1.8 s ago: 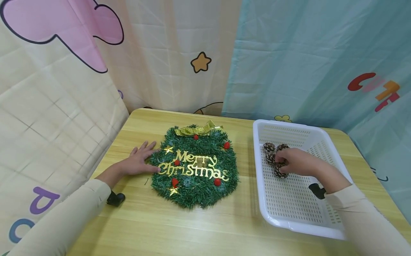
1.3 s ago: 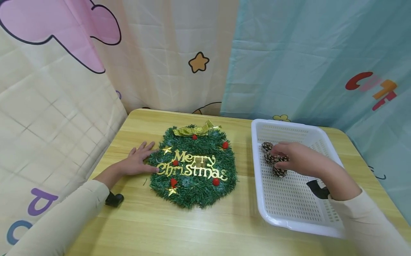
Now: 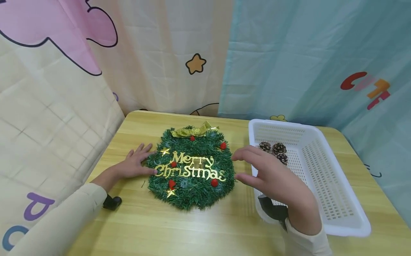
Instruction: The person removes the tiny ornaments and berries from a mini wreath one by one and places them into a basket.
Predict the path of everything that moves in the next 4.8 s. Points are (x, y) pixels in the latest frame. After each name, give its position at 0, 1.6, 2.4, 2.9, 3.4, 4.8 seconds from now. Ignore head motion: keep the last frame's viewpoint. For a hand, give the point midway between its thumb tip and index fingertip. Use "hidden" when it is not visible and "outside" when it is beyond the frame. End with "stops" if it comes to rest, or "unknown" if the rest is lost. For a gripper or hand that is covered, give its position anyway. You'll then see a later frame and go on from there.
small red berry: (215, 183) (214, 182) (212, 179) (211, 177) (219, 176) (282, 166)
right hand: (232, 170) (209, 185) (212, 182) (210, 180) (219, 179) (281, 171)

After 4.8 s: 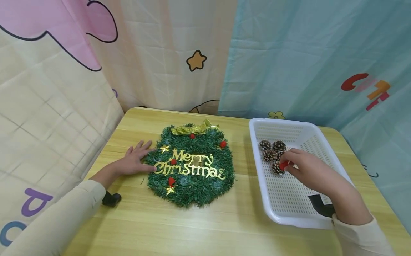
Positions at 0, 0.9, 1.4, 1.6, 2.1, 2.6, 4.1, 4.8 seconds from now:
small red berry: (283, 166) (292, 164) (291, 167) (290, 168) (288, 169) (289, 170) (289, 170) hidden
right hand: (281, 170) (290, 168) (289, 170) (289, 171) (288, 171) (289, 169) (243, 136) (223, 129)

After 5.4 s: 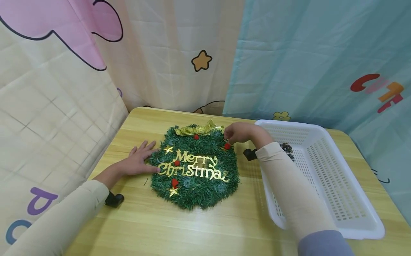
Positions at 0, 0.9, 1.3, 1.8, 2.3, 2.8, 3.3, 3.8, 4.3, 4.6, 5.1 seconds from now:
small red berry: (227, 146) (227, 146) (226, 146) (228, 143) (235, 144) (243, 148) (259, 151) (274, 157) (291, 165) (300, 167) (305, 171)
right hand: (228, 143) (229, 146) (228, 146) (229, 144) (235, 145) (244, 149) (259, 154) (275, 160) (292, 168) (300, 169) (306, 174)

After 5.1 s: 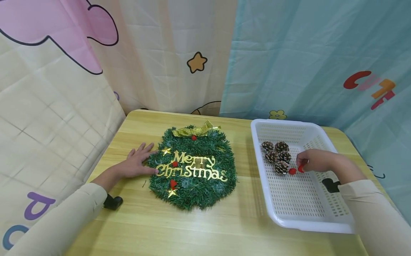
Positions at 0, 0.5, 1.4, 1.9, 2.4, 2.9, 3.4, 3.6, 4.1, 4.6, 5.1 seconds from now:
right hand: (302, 171) (301, 172) (301, 172) (294, 166) (286, 164) (273, 166) (256, 169) (247, 172) (224, 178) (200, 182) (181, 180)

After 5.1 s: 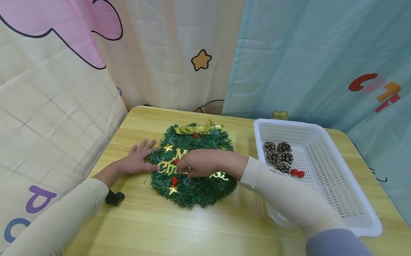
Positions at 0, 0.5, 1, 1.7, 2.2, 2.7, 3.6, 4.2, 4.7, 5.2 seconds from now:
small red berry: (174, 181) (174, 181) (174, 182) (175, 182) (176, 181) (176, 179) (187, 170) (202, 167) (218, 168) (233, 171)
right hand: (183, 178) (172, 181) (170, 183) (174, 184) (175, 182) (175, 180) (186, 173) (201, 170) (218, 173) (232, 174)

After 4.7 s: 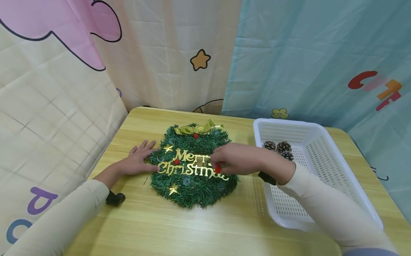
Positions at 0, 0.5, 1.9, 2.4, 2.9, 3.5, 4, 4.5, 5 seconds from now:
small red berry: (218, 169) (232, 171) (292, 161) (297, 169) (298, 174) (297, 177) stops
right hand: (217, 173) (232, 174) (293, 165) (298, 173) (301, 178) (300, 180) (297, 182) (297, 180) (294, 175)

